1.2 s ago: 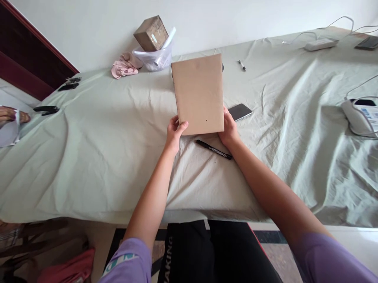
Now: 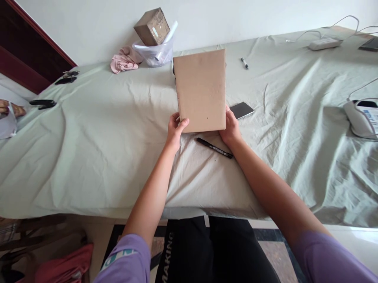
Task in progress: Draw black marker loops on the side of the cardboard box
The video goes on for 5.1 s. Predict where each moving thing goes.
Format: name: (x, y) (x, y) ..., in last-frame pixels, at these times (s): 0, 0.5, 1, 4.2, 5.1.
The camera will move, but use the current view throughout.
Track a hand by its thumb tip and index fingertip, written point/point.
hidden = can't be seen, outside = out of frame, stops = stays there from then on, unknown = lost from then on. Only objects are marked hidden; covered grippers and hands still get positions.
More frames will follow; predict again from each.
cardboard box with black doodles: (201, 91) (201, 91) (199, 91) (192, 97) (188, 98)
left hand: (187, 119)/(182, 115) (188, 119)/(182, 115) (185, 118)/(180, 115) (184, 130)/(159, 103) (172, 124)/(169, 113)
right hand: (228, 106)/(215, 102) (226, 107)/(214, 104) (228, 106)/(218, 102) (202, 133)/(216, 96) (200, 136)/(217, 95)

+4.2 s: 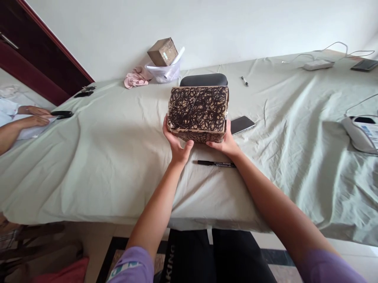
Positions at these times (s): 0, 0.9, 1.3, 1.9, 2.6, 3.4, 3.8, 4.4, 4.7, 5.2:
left hand: (191, 142)/(169, 118) (179, 136)/(177, 127) (183, 139)/(176, 126) (187, 139)/(173, 124) (187, 139)/(171, 123) stops

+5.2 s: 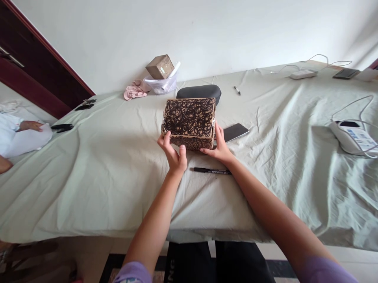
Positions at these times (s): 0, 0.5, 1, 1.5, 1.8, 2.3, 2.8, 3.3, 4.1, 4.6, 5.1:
left hand: (183, 148)/(169, 132) (183, 148)/(168, 132) (183, 147)/(169, 131) (183, 147)/(169, 131) (184, 147)/(168, 130) (183, 147)/(169, 132) (167, 145)/(169, 140) (164, 146)/(170, 145) (180, 138)/(162, 127) (185, 143)/(175, 126) unknown

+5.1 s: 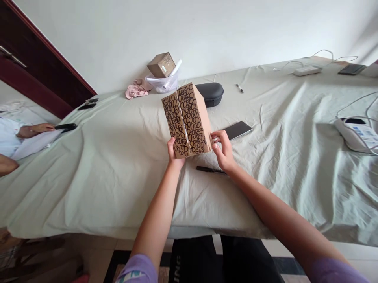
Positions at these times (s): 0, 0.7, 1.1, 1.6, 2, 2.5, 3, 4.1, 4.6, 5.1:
cardboard box with black doodles: (189, 120) (185, 120) (181, 119) (180, 119) (180, 119) (180, 119) (186, 119) hidden (187, 120) (186, 120)
black marker pen: (213, 171) (213, 171) (212, 161) (217, 154) (228, 148) (217, 141) (229, 155) (230, 155) (232, 155) (227, 132)
black marker cap: (201, 168) (201, 168) (197, 159) (201, 152) (203, 155) stops
right hand: (211, 143)/(211, 138) (209, 155)/(213, 159) (201, 161)/(201, 162) (203, 155)/(201, 150) (220, 149)/(215, 140) (220, 142)/(212, 138) (221, 148)/(216, 143) (218, 148)/(218, 150) (219, 146)/(219, 148) (224, 131)/(221, 125)

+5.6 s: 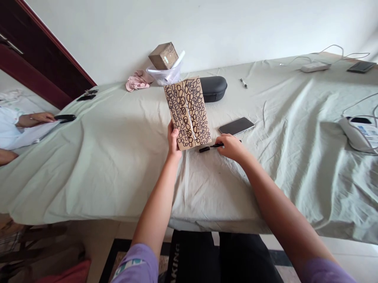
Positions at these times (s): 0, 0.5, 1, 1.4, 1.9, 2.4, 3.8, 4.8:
cardboard box with black doodles: (187, 113) (188, 112) (172, 110) (181, 110) (185, 111) (182, 111) (186, 112) (189, 113)
black marker pen: (223, 145) (216, 148) (214, 138) (225, 144) (217, 147) (216, 142) (231, 139) (219, 147)
black marker cap: (204, 149) (202, 151) (210, 133) (227, 142) (216, 148) (215, 141) (232, 135) (209, 149)
left hand: (176, 128)/(177, 117) (175, 128)/(176, 118) (161, 126)/(170, 118) (169, 127)/(174, 119) (173, 128)/(176, 118) (169, 127)/(175, 120) (173, 128)/(177, 121) (165, 126)/(182, 121)
right hand: (221, 147)/(217, 146) (208, 152)/(203, 146) (214, 136)/(213, 142) (222, 132)/(221, 139) (205, 149)/(213, 143) (206, 141)/(211, 141) (232, 123)/(228, 135) (208, 142)/(208, 127)

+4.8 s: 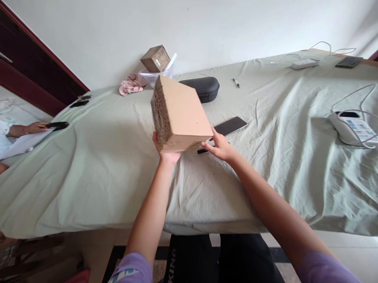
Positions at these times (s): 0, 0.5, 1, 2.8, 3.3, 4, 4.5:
cardboard box with black doodles: (180, 116) (194, 114) (189, 117) (211, 111) (203, 123) (200, 126) (193, 127)
left hand: (156, 130)/(174, 124) (172, 128)/(172, 122) (189, 141)/(178, 125) (190, 137)/(185, 128) (179, 138)/(182, 126) (176, 142)/(177, 126) (173, 131)/(175, 131)
right hand: (200, 144)/(200, 129) (222, 126)/(206, 121) (207, 146)/(205, 119) unknown

